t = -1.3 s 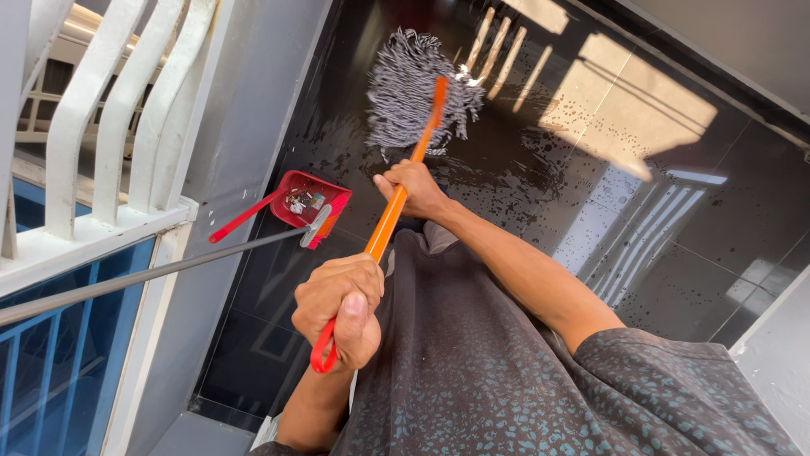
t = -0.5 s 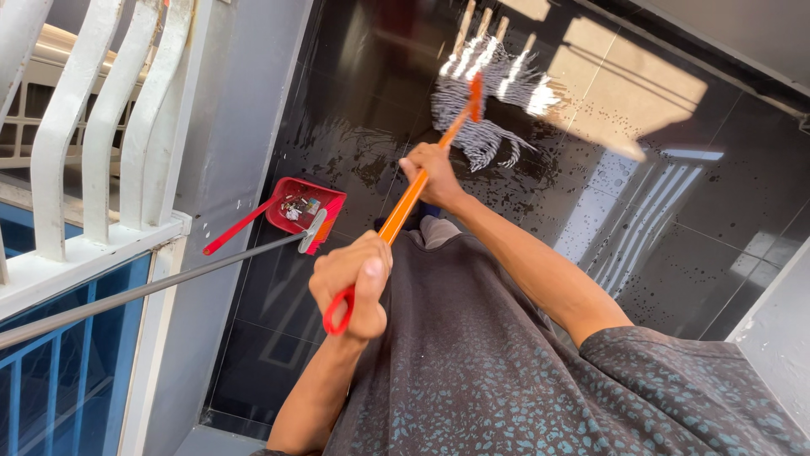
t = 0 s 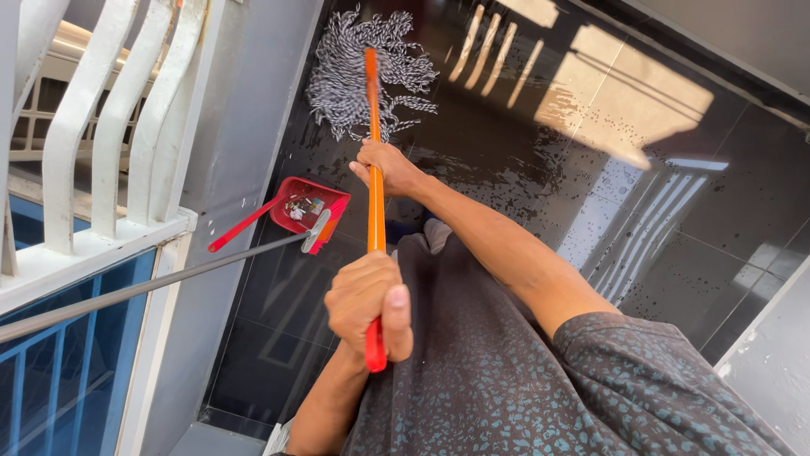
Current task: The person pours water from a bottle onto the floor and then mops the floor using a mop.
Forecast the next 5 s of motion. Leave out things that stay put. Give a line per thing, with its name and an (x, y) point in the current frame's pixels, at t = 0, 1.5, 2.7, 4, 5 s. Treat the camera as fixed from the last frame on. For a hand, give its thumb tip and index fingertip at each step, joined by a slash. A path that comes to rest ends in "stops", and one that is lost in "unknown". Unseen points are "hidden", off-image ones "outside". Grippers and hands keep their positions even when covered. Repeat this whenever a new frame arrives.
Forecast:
string mop with orange handle: (376, 158) (398, 141) (474, 146) (524, 162) (439, 133)
left hand: (403, 283)/(396, 305) (468, 272)/(444, 295) (453, 279)/(439, 298) (451, 216)/(446, 241) (527, 245)/(503, 271)
right hand: (352, 163)/(372, 168) (375, 158)/(388, 161) (434, 162)/(437, 167) (469, 173)/(479, 179) (398, 149)/(409, 154)

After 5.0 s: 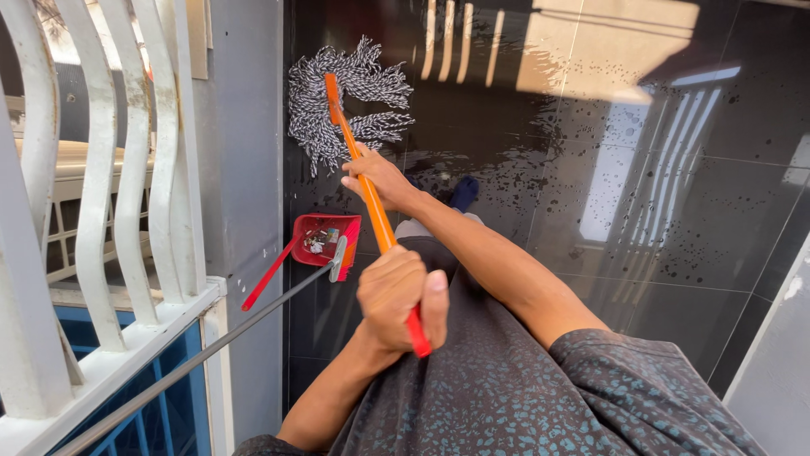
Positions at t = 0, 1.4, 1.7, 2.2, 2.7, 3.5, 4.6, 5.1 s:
string mop with orange handle: (358, 165) (359, 172) (369, 165) (478, 155) (437, 141) (438, 125) (387, 114) (442, 114)
left hand: (437, 268)/(421, 299) (455, 274)/(435, 307) (408, 296)/(398, 320) (398, 249)/(398, 275) (447, 284)/(418, 307) (394, 263)/(389, 279) (487, 242)/(469, 263) (404, 239)/(404, 260)
right hand: (346, 180)/(360, 181) (350, 187)/(359, 184) (355, 188)/(366, 187) (442, 172)/(454, 177) (415, 148)/(424, 155) (412, 148)/(424, 151) (377, 139)/(381, 131) (421, 137)/(427, 136)

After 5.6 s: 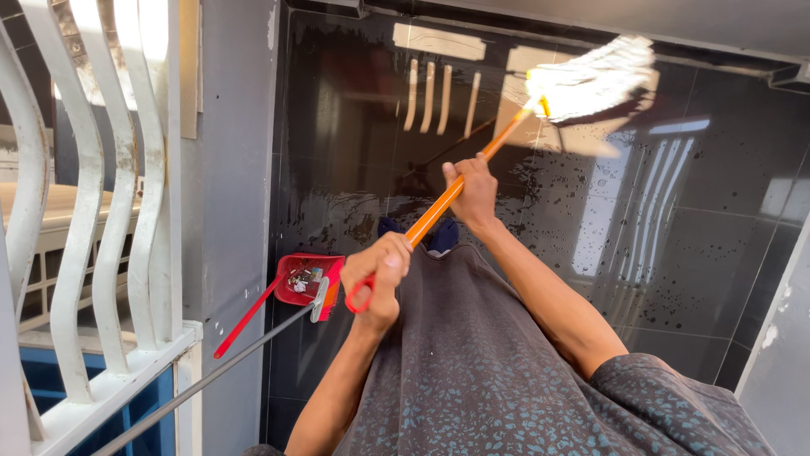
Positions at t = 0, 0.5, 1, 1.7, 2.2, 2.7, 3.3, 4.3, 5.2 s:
string mop with orange handle: (486, 155) (362, 168) (477, 152) (422, 149) (405, 152) (505, 161) (386, 163) (283, 282) (335, 169)
left hand: (393, 255)/(395, 279) (367, 353)/(368, 370) (406, 234)/(411, 253) (433, 271)/(427, 291) (373, 268)/(377, 288) (439, 226)/(450, 239) (407, 283)/(408, 302) outside (307, 312)/(326, 312)
right hand: (448, 162)/(457, 174) (339, 199)/(359, 203) (447, 174)/(460, 172) (407, 165)/(411, 160) (383, 173)/(395, 170) (483, 168)/(491, 158) (369, 181)/(379, 177) (288, 319)/(309, 303) (354, 182)/(354, 157)

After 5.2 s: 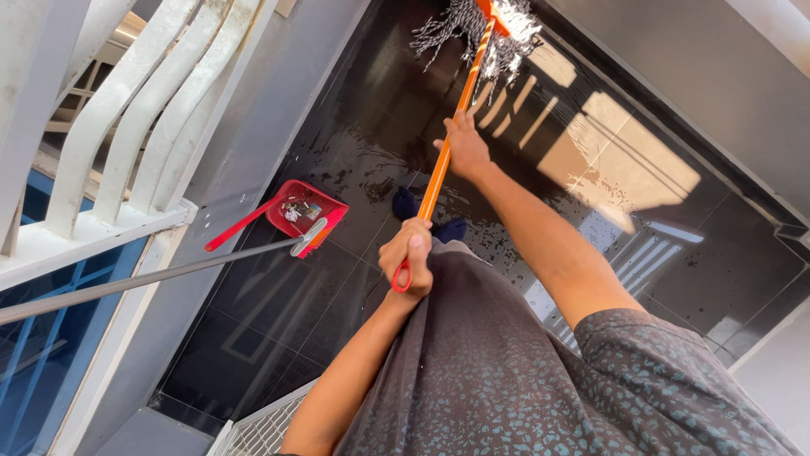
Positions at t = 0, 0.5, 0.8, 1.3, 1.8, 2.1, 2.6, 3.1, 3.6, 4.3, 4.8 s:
string mop with orange handle: (458, 119) (417, 135) (399, 155) (448, 114) (423, 138) (420, 160) (479, 122) (417, 152) (363, 178) (336, 163) (290, 223)
left hand: (413, 235)/(426, 245) (374, 270)/(387, 287) (341, 304)/(352, 327) (404, 240)/(412, 251) (347, 268)/(368, 281) (344, 306)/(357, 331) (443, 234)/(448, 249) (382, 287)/(391, 308) (287, 357)/(308, 373) (286, 304)/(303, 317) (279, 364)/(284, 391)
right hand: (438, 143)/(448, 121) (392, 174)/(404, 160) (369, 195)/(383, 189) (427, 152)/(438, 122) (387, 180)/(412, 176) (384, 196)/(401, 194) (459, 151)/(468, 128) (387, 193)/(409, 189) (345, 217)/(358, 215) (339, 189)/(344, 185) (299, 241)/(311, 236)

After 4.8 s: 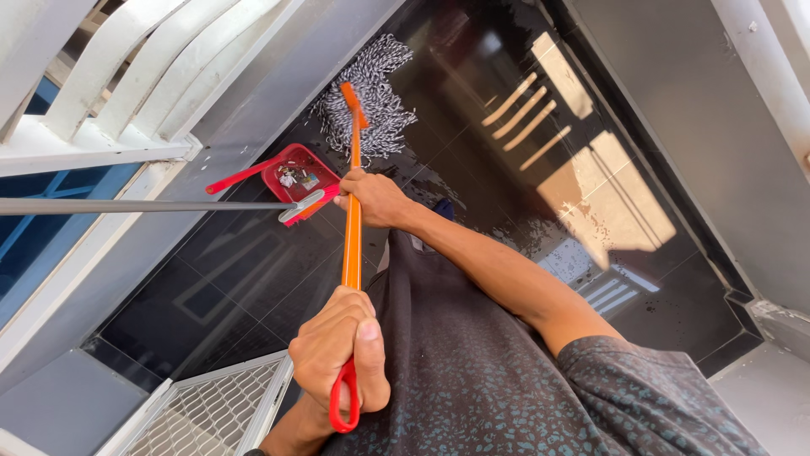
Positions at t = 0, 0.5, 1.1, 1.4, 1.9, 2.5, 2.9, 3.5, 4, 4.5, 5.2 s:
string mop with orange handle: (356, 175) (475, 142) (463, 163) (402, 221) (495, 184) (499, 179) (462, 220) (517, 172) (536, 169) (464, 218) (525, 180)
left hand: (372, 313)/(369, 343) (429, 263)/(434, 278) (411, 292)/(423, 309) (367, 383)/(380, 416) (430, 309)/(435, 314) (485, 308)/(484, 318) (463, 374)/(452, 398) (498, 272)/(497, 285) (524, 270)/(525, 287) (467, 352)/(461, 375) (536, 382)/(510, 383)
right hand: (338, 201)/(348, 198) (445, 169)/(455, 170) (415, 196)/(420, 190) (354, 249)/(377, 250) (454, 210)/(462, 199) (448, 205)/(462, 202) (407, 247)/(426, 249) (476, 196)/(491, 173) (478, 199)/(495, 198) (412, 241)/(433, 244) (467, 179)/(486, 184)

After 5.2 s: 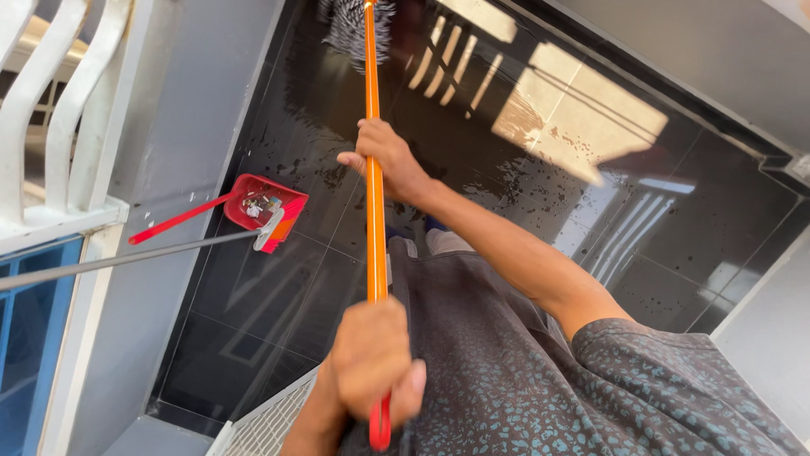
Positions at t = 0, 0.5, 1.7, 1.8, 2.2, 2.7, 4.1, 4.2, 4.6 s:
string mop with orange handle: (373, 146) (482, 135) (472, 130) (457, 126) (445, 123) (555, 152) (424, 151) (415, 155) (411, 174)
left hand: (417, 363)/(382, 374) (447, 262)/(436, 272) (481, 250)/(465, 265) (485, 252)/(469, 267) (479, 252)/(463, 267) (486, 214)/(479, 232) (334, 415)/(324, 414) (328, 395)/(322, 403) (347, 411)/(335, 413)
right hand: (341, 162)/(368, 160) (438, 153)/(461, 166) (433, 141)/(438, 151) (420, 137)/(428, 147) (407, 145)/(427, 151) (506, 163)/(519, 176) (383, 166)/(407, 188) (372, 179)/(399, 193) (373, 206)/(403, 211)

